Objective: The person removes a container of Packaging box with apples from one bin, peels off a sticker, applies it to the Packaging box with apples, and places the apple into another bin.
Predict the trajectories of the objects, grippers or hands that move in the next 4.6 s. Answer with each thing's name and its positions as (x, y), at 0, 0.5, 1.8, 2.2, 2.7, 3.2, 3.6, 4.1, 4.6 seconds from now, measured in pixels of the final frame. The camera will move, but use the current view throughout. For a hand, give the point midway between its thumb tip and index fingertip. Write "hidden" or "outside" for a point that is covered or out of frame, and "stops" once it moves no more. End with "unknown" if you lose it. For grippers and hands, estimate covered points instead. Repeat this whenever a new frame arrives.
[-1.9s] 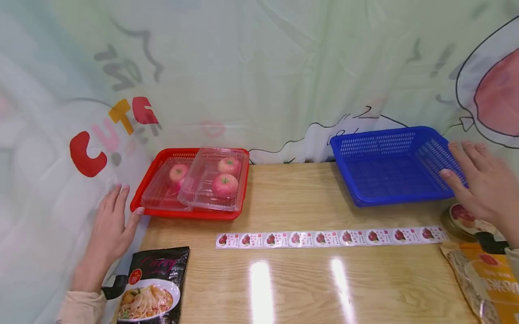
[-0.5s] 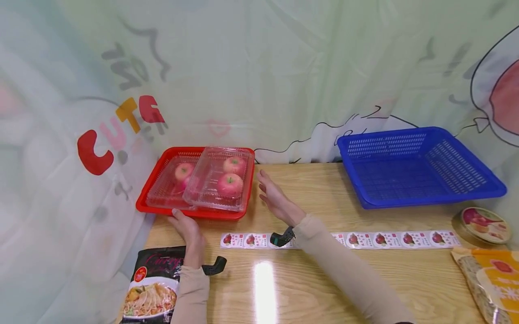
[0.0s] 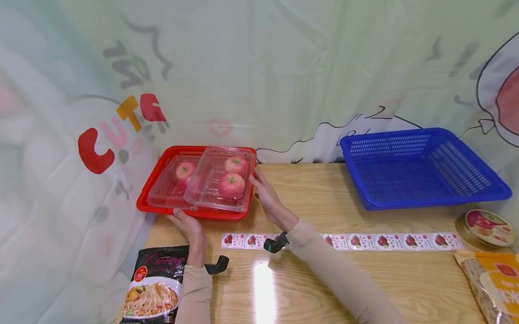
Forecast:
clear plastic box with two apples: (221, 178) (221, 179) (220, 177) (219, 175) (218, 172) (218, 163) (230, 159) (259, 160) (277, 169)
right hand: (263, 170) (264, 170) (251, 175) (251, 171) (249, 163) (252, 160) (265, 154) (299, 158) (314, 169)

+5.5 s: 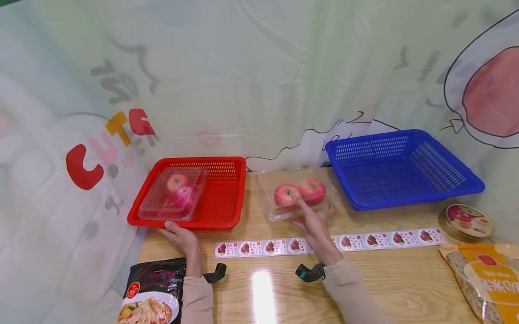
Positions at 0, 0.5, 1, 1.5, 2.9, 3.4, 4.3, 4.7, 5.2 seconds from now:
white sticker with a red fruit picture: (226, 249) (226, 249) (226, 249) (226, 249) (226, 249) (226, 249) (226, 249) (226, 249) (237, 243)
left hand: (173, 222) (172, 221) (172, 222) (180, 222) (189, 219) (190, 218) (219, 247) (227, 250) (238, 247)
right hand: (326, 198) (326, 204) (324, 209) (326, 210) (325, 212) (326, 214) (275, 241) (267, 245) (267, 246)

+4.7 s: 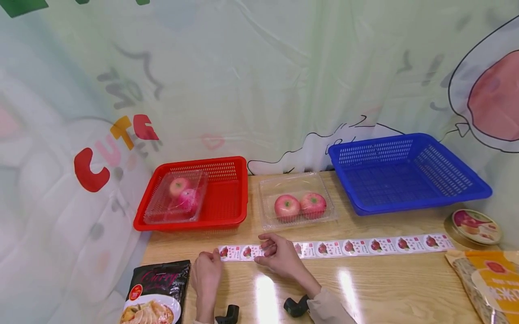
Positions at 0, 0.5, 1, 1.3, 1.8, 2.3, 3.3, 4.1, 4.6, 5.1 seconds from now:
white sticker with a red fruit picture: (230, 253) (239, 247) (232, 246) (231, 244) stops
left hand: (229, 253) (240, 250) (238, 244) stops
right hand: (269, 249) (269, 250) (268, 251) (267, 252) (266, 250) (249, 247) (242, 243) (243, 243) (247, 242) (250, 241)

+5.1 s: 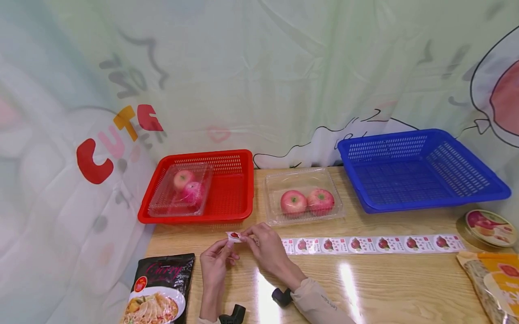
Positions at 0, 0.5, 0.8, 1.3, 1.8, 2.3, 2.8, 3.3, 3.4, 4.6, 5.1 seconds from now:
white sticker with a red fruit picture: (235, 237) (236, 238) (234, 237) (237, 233) (241, 231) (246, 226) (250, 225) (251, 229) (252, 229) (257, 221) (266, 219)
left hand: (244, 240) (244, 239) (244, 239) (244, 240) (242, 240) (236, 238) (246, 237) (253, 227) (254, 226) (263, 227) (269, 226)
right hand: (255, 237) (250, 240) (252, 239) (257, 234) (260, 227) (265, 223) (268, 223) (268, 227) (268, 228) (277, 218) (288, 217)

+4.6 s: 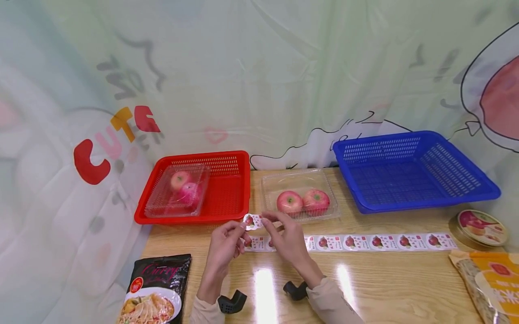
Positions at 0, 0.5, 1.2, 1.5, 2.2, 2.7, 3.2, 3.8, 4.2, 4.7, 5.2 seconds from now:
white sticker with a red fruit picture: (253, 221) (262, 220) (276, 209) (285, 200) (296, 186) (296, 188) stops
left hand: (259, 227) (265, 226) (278, 216) (286, 206) (297, 192) stops
right hand: (273, 218) (284, 217) (299, 207) (308, 197) (319, 184) stops

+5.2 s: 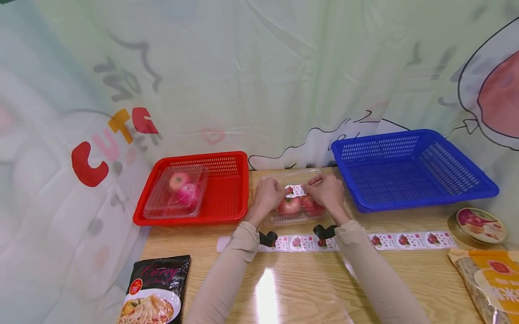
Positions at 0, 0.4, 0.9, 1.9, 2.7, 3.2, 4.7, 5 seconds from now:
clear plastic box with two apples: (299, 197) (299, 197) (299, 197) (299, 197) (291, 197) (292, 199) (325, 179) (353, 176)
white sticker with a red fruit picture: (296, 191) (294, 191) (294, 191) (294, 191) (288, 190) (293, 190) (320, 167) (349, 162)
left hand: (296, 194) (289, 195) (278, 215) (284, 215) (281, 212) (280, 208) (301, 174) (324, 165)
right hand: (319, 186) (319, 184) (378, 176) unknown

